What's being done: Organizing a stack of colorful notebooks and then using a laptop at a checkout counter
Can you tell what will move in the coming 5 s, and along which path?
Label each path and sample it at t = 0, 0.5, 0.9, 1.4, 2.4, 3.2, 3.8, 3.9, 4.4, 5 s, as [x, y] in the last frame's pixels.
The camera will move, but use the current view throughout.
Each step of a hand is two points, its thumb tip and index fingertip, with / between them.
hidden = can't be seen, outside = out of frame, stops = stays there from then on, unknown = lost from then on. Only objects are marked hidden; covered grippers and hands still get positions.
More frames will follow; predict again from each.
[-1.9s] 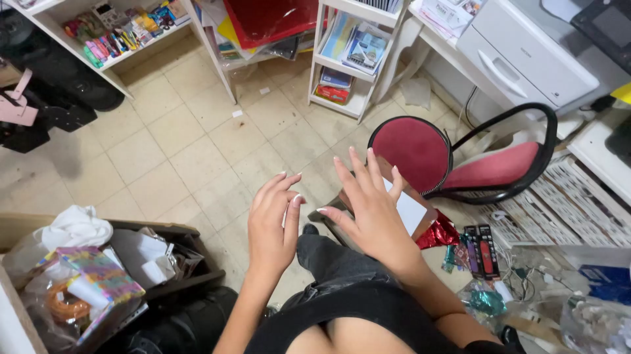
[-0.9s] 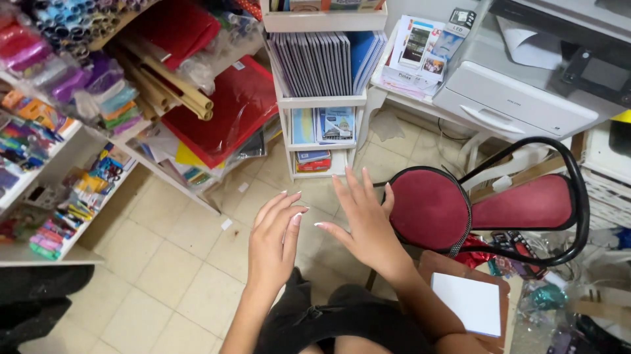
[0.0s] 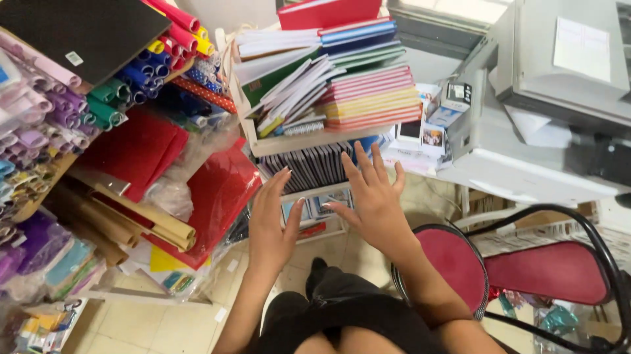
large red hardcover notebook: [330, 14] [330, 14] [330, 14] [339, 3] [357, 38] [328, 19] [323, 18] [320, 6] [335, 0] [335, 0]
stack of thin white-edged softcover notebooks: [286, 77] [286, 77] [286, 77] [290, 95] [300, 122] [295, 110] [295, 99] [297, 103] [293, 99] [287, 89]
left hand: [301, 200]/[290, 174] [232, 82]/[234, 78] [246, 12]/[252, 5] [293, 13]/[303, 7] [295, 80]/[298, 49] [262, 41]/[284, 32] [268, 32]/[278, 5] [274, 47]/[278, 9] [281, 39]/[282, 9] [262, 40]/[229, 6]
right hand: [326, 204]/[343, 156] [293, 106]/[323, 58] [291, 77]/[323, 48] [353, 23]/outside [388, 16]/[384, 14] outside/[333, 2] [324, 0]/outside outside [313, 82]/[310, 44] [284, 83]/[272, 79]

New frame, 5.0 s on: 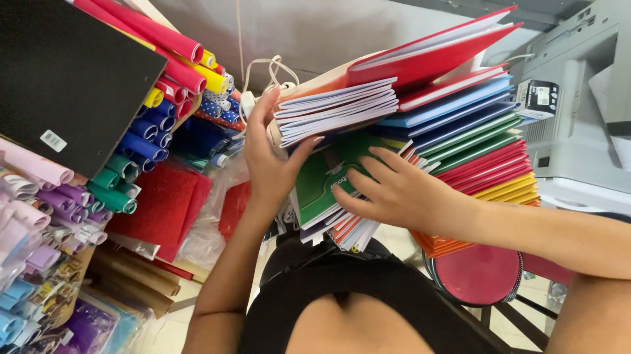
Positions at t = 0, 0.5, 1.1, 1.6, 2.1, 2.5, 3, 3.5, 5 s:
stack of thin white-edged softcover notebooks: [340, 152] [332, 133] [319, 116] [322, 123] [323, 118] [333, 118] [333, 117] [332, 118] [333, 128]
left hand: [323, 138]/[271, 90] [320, 125]/[296, 103] [270, 187]/[247, 139] [307, 174]/[261, 139] [297, 155]/[271, 123] [295, 162]/[267, 140] [306, 182]/[288, 175] [315, 182]/[323, 179] [303, 188]/[315, 179]
right hand: [355, 189]/[341, 190] [346, 174]/[351, 149] [336, 148]/[323, 114] [350, 176]/[353, 96] [354, 169]/[349, 112] [364, 173]/[340, 149] [359, 155]/[357, 146] [359, 154]/[351, 148] [363, 153]/[379, 146]

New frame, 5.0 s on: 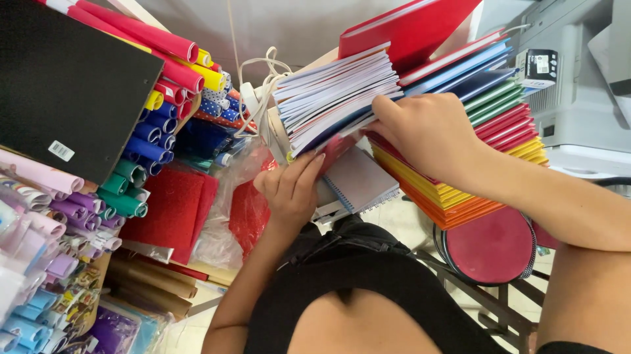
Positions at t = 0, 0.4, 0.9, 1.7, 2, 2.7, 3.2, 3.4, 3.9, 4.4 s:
stack of multicolored hardcover notebooks: [471, 130] [471, 130] [471, 130] [471, 130] [479, 131] [465, 76] [436, 83] [460, 74] [496, 65] [500, 62]
stack of thin white-edged softcover notebooks: [337, 102] [336, 103] [339, 101] [339, 104] [347, 106] [346, 101] [346, 101] [346, 101] [346, 101] [351, 97]
small blue spiral notepad: [360, 182] [364, 180] [357, 167] [358, 159] [359, 159] [368, 159] stops
left hand: [311, 170]/[322, 160] [345, 203]/[367, 178] [350, 174]/[345, 150] [367, 162]/[362, 139] [388, 156]/[399, 134] [440, 144]/[402, 102] [447, 144]/[394, 107] [446, 136]/[396, 104] [459, 153]/[446, 125] [414, 107]/[388, 58]
right hand: [369, 129]/[384, 120] [368, 129]/[375, 121] [371, 140]/[366, 128] [409, 200]/[410, 162] [467, 219]/[466, 159] [528, 90]/[521, 36] [445, 129]/[448, 102] [480, 109]/[475, 92] [528, 122]/[616, 44] [444, 129]/[451, 66]

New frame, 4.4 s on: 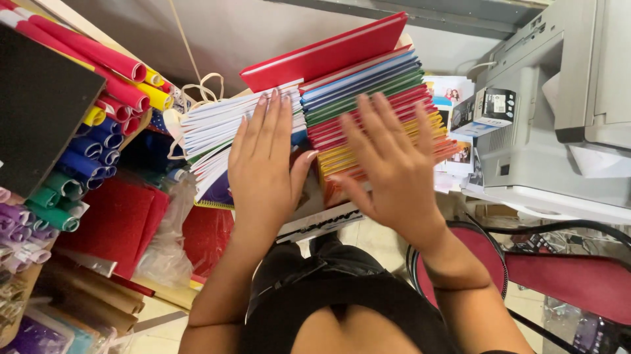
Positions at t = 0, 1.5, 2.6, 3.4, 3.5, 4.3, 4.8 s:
large red hardcover notebook: [325, 54] [330, 56] [346, 63] [333, 49] stops
stack of multicolored hardcover notebooks: [373, 118] [361, 111] [382, 133] [382, 133] [382, 133] [371, 113] [367, 113]
stack of thin white-edged softcover notebooks: [242, 138] [239, 105] [239, 105] [239, 105] [240, 111] [237, 133] [237, 134]
left hand: [314, 149]/[286, 101] [265, 80]/[253, 85] [281, 68]/[268, 84] [298, 98]/[293, 69] [326, 133]/[308, 94] [300, 144]/[293, 108] [305, 134]/[303, 99]
right hand: [330, 177]/[340, 114] [347, 151]/[350, 86] [410, 24]/[393, 61] [464, 109]/[438, 60] [425, 176]/[411, 114] [302, 202]/[328, 153] [304, 187]/[332, 150]

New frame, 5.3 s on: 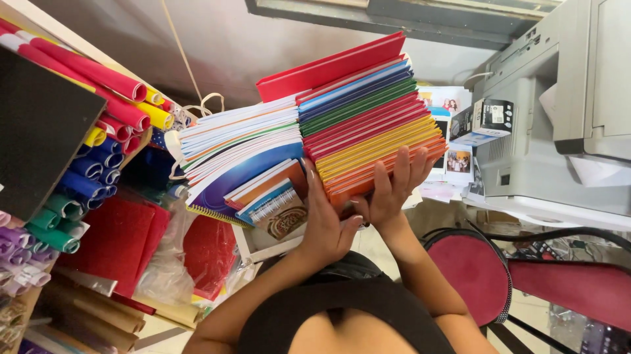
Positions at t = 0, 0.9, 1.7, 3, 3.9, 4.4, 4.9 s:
stack of multicolored hardcover notebooks: [370, 130] [370, 133] [374, 147] stops
left hand: [360, 219]/[313, 172] [331, 243]/[307, 186] [192, 204]/[169, 169] [176, 201]/[183, 180] [229, 218]/[226, 206] [266, 258]/[284, 251] [391, 318]/[410, 295]
right hand: [349, 203]/[374, 161] [314, 221]/[336, 174] [310, 192]/[316, 176] [214, 188]/[214, 152] [230, 219]/[262, 166] [274, 244]/[295, 217] [415, 324]/[451, 310]

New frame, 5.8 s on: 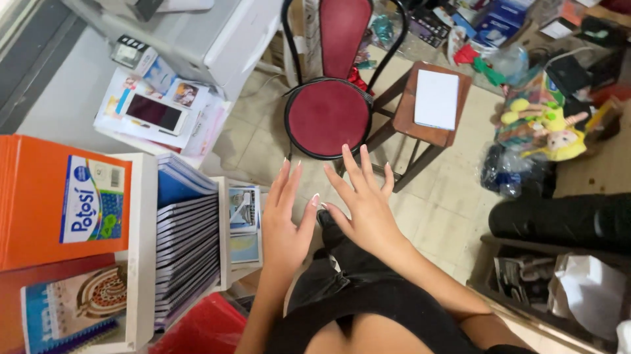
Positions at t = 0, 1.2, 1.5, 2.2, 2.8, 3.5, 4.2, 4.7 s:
left hand: [315, 199]/[300, 166] outside outside outside outside outside outside outside
right hand: [325, 206]/[324, 170] outside outside outside outside outside outside outside

